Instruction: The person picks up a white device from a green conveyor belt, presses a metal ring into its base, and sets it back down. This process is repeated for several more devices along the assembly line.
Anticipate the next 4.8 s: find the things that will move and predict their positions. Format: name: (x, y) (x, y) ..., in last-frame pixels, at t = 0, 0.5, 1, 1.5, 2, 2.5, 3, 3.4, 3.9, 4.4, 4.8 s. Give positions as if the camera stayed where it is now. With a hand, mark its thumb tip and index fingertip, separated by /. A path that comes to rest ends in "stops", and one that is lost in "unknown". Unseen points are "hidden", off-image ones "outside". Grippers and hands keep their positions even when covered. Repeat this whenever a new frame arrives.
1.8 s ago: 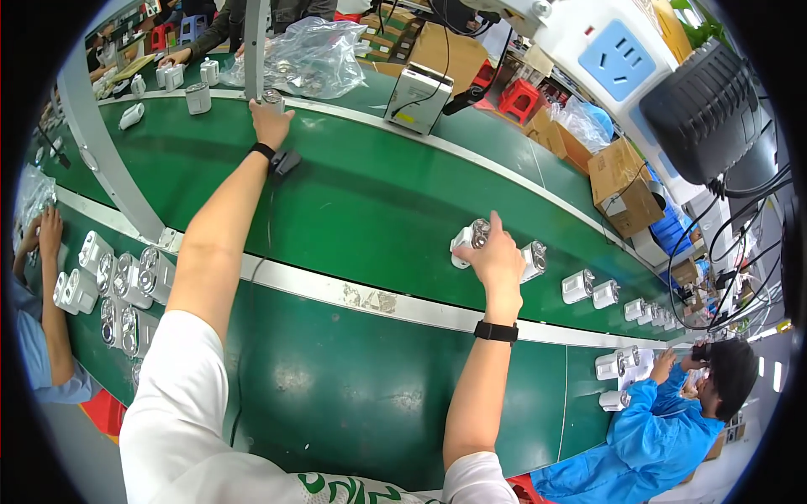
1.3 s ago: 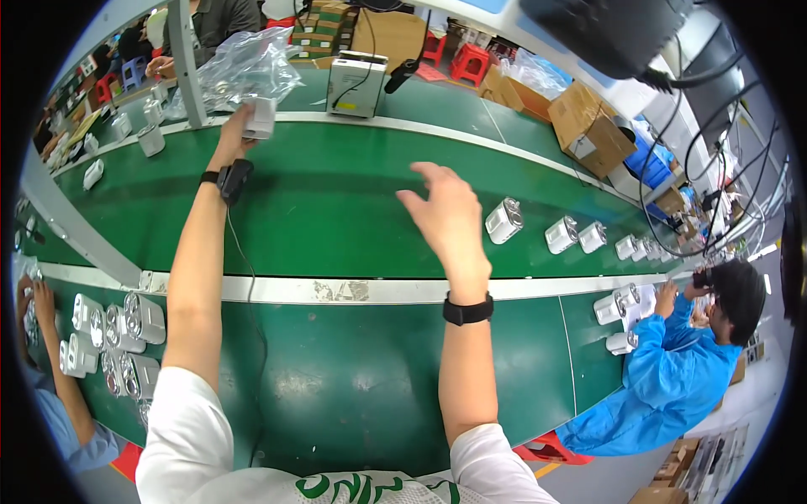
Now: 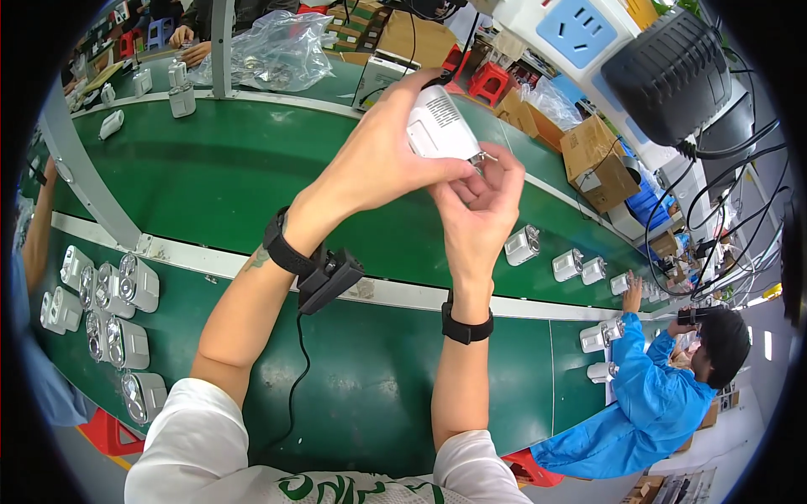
white device with chrome top: (444, 129) (452, 126) (453, 129) (447, 123) (434, 210) (508, 235) stops
white device with chrome top: (144, 396) (144, 396) (144, 396) (144, 396) (144, 396) (144, 396) (135, 391) (194, 281) (386, 99) (403, 94) (418, 89)
left hand: (463, 171)/(439, 84) (472, 168)/(458, 78) (476, 171)/(460, 83) (476, 156)/(448, 92) (461, 167)/(428, 123) (552, 418)/(543, 390) (554, 502)/(550, 481) (454, 151)/(401, 112) (426, 99)/(425, 100) (438, 121)/(409, 59) (448, 144)/(423, 28)
right hand: (432, 175)/(481, 145) (444, 173)/(503, 150) (445, 176)/(504, 152) (444, 170)/(502, 140) (427, 216)/(447, 193) (176, 351)/(127, 337) (161, 375)/(121, 375) (429, 173)/(413, 138) (408, 142)/(421, 103) (409, 150)/(466, 106) (420, 155)/(478, 111)

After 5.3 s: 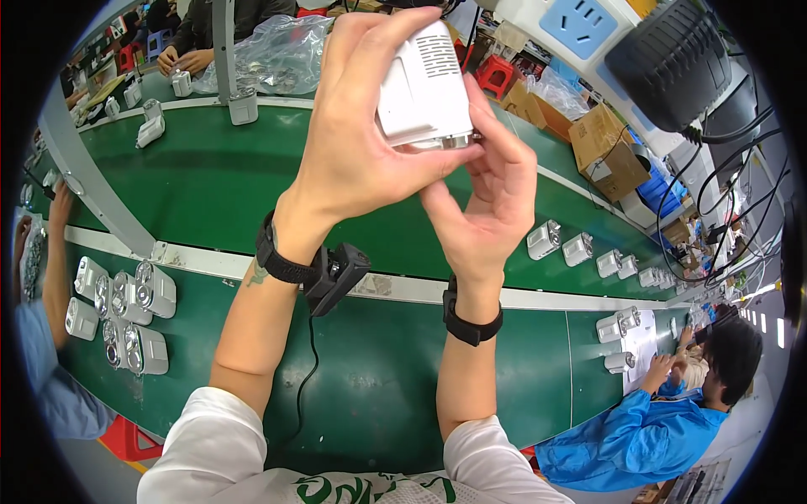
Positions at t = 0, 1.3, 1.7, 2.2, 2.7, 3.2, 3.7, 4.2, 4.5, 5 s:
white device with chrome top: (425, 88) (422, 95) (447, 141) (450, 220) (459, 239) stops
white device with chrome top: (243, 106) (243, 106) (243, 106) (272, 100) (392, 128) (438, 146) (423, 125) (423, 105) (422, 110) (425, 115)
left hand: (481, 132)/(418, 2) (451, 133)/(429, 32) (466, 134)/(432, 119) (281, 96)/(259, 73) (395, 119)/(372, 106) (440, 130)/(446, 136) (440, 103)/(430, 92) (470, 141)/(428, 46) (467, 147)/(451, 61) (461, 154)/(469, 81)
right hand: (428, 169)/(478, 102) (447, 155)/(474, 90) (421, 165)/(478, 114) (447, 232)/(456, 186) (395, 174)/(439, 124) (420, 172)/(446, 123) (429, 177)/(440, 143) (459, 180)/(498, 93) (455, 172)/(479, 96) (458, 170)/(475, 101)

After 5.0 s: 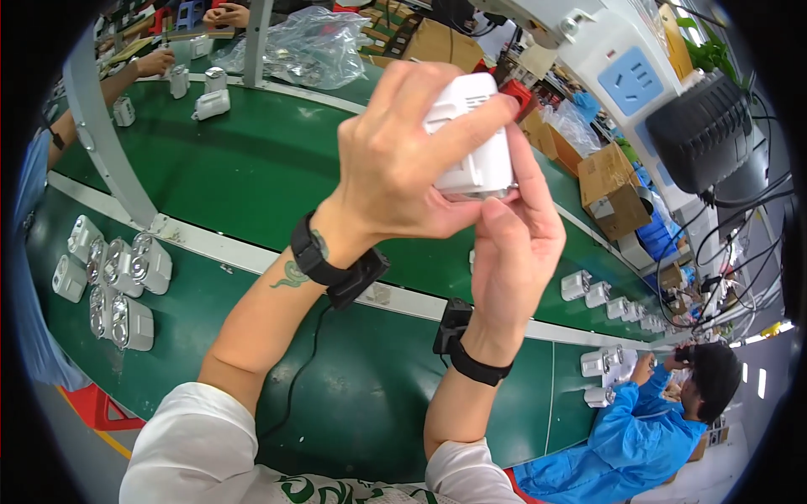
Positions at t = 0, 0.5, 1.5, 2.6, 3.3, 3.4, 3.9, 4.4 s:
white device with chrome top: (472, 139) (459, 135) (441, 228) (510, 250) stops
white device with chrome top: (212, 103) (212, 103) (227, 107) (458, 139) (449, 118) (446, 117) (458, 140) (447, 125)
left hand: (487, 179)/(511, 111) (484, 178)/(503, 108) (232, 116)/(215, 94) (470, 152)/(430, 111) (483, 164)/(443, 57) (480, 165)/(454, 56) (471, 171)/(478, 71) (476, 164)/(436, 84)
right hand: (487, 195)/(510, 130) (483, 192)/(513, 132) (433, 228)/(462, 196) (454, 169)/(493, 141) (460, 191)/(490, 164) (478, 190)/(499, 149) (469, 194)/(489, 127) (447, 178)/(480, 127)

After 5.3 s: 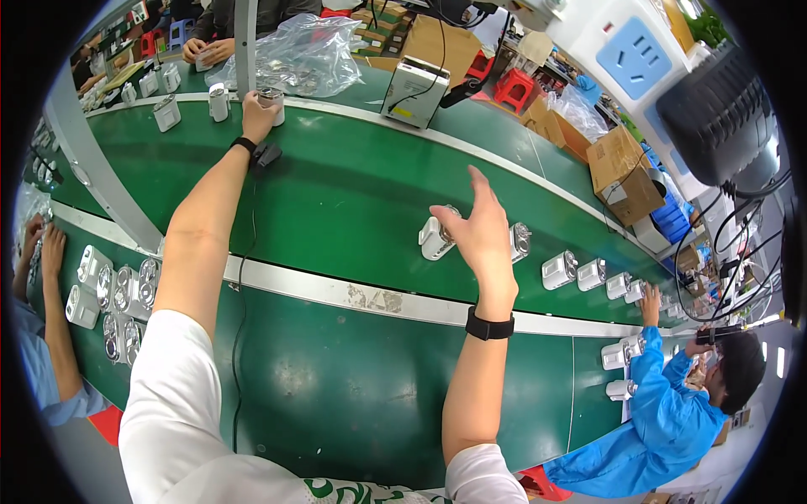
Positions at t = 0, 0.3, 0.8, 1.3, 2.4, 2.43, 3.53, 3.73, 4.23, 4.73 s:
white device with chrome top: (270, 107) (328, 102) (428, 179) (453, 140) (469, 143) (468, 143) (449, 141) (457, 141) (460, 172) (433, 233)
white device with chrome top: (218, 102) (218, 102) (218, 102) (218, 102) (218, 102) (218, 102) (218, 102) (218, 102) (218, 102) (270, 99)
left hand: (276, 102)/(256, 89) (319, 92)/(331, 91) (428, 176)/(446, 155) (479, 140)/(427, 113) (481, 171)/(501, 73) (480, 170)/(500, 73) (462, 168)/(485, 75) (470, 168)/(491, 77) (482, 147)/(443, 143) (284, 98)/(251, 88)
right hand: (437, 216)/(474, 176) (438, 198)/(460, 160) (430, 198)/(461, 148) (450, 171)/(477, 158) (468, 191)/(494, 124) (467, 191)/(494, 123) (463, 190)/(491, 124) (471, 182)/(502, 124) (433, 183)/(484, 133) (429, 248)/(444, 209)

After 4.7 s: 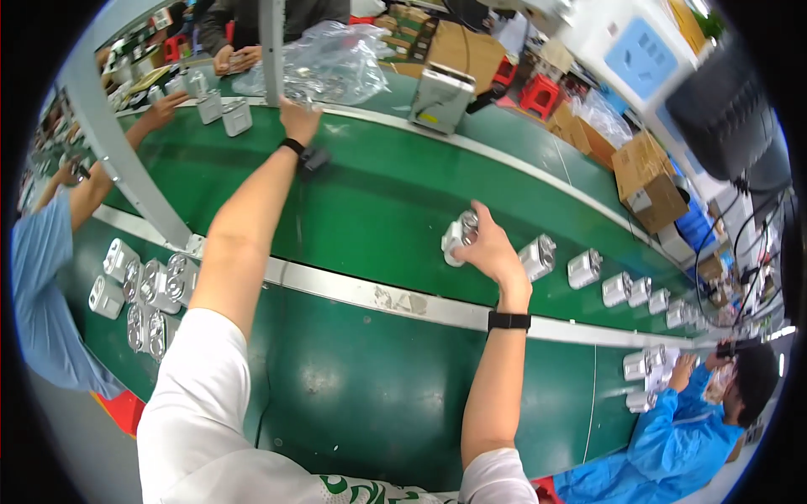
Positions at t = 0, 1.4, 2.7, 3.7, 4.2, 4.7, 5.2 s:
white device with chrome top: (462, 237) hidden hidden (541, 260) stops
white device with chrome top: (300, 103) (471, 133) (477, 139) (468, 248) stops
white device with chrome top: (237, 117) (237, 117) (237, 117) (282, 118) (468, 157) (504, 155) (493, 149)
left hand: (314, 103)/(281, 92) (505, 149)/(433, 99) (484, 153)/(486, 83) (290, 115)/(276, 104) (467, 157)/(456, 121) (522, 177)/(515, 122) (515, 162)/(508, 118)
right hand: (457, 252)/(472, 213) (463, 175)/(495, 158) (483, 183)/(507, 136) (438, 221)/(475, 170) (441, 177)/(496, 137) (492, 176)/(540, 138) (495, 179)/(511, 160)

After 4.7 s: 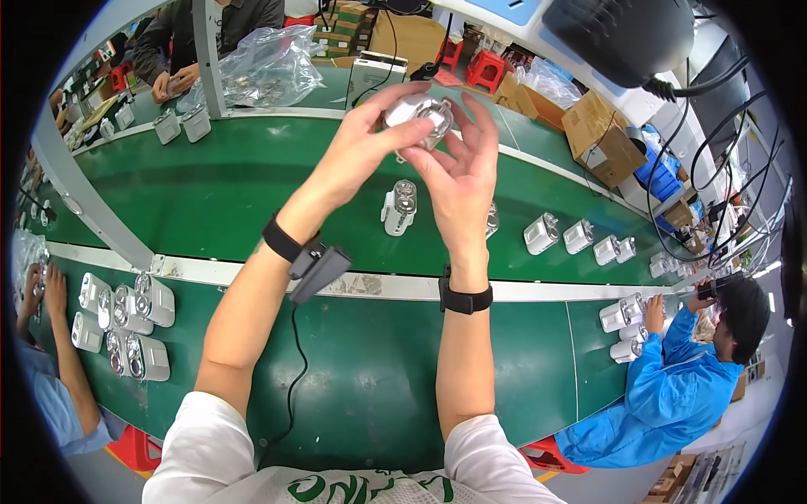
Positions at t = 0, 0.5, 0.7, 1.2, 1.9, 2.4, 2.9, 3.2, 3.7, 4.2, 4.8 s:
white device with chrome top: (417, 122) (400, 117) (390, 112) (361, 96) (365, 107) (369, 113) (367, 114) (381, 103) (365, 211) (378, 214) (378, 214)
white device with chrome top: (195, 123) (195, 123) (195, 123) (195, 123) (195, 123) (195, 123) (195, 123) (195, 123) (228, 119) (237, 118) (436, 133)
left hand: (437, 140)/(430, 90) (426, 126)/(420, 87) (428, 126)/(410, 80) (418, 124)/(360, 50) (421, 143)/(381, 42) (411, 149)/(393, 49) (399, 152)/(391, 52) (432, 135)/(385, 48) (265, 110)/(233, 96) (241, 119)/(228, 111) (421, 145)/(438, 104)
right hand: (410, 144)/(456, 100) (415, 148)/(426, 126) (415, 149)/(417, 136) (393, 157)/(400, 143) (400, 165)/(429, 85) (396, 163)/(422, 86) (389, 162)/(419, 88) (384, 155)/(434, 88) (367, 233)/(369, 180) (373, 206)/(386, 151) (394, 152)/(456, 108)

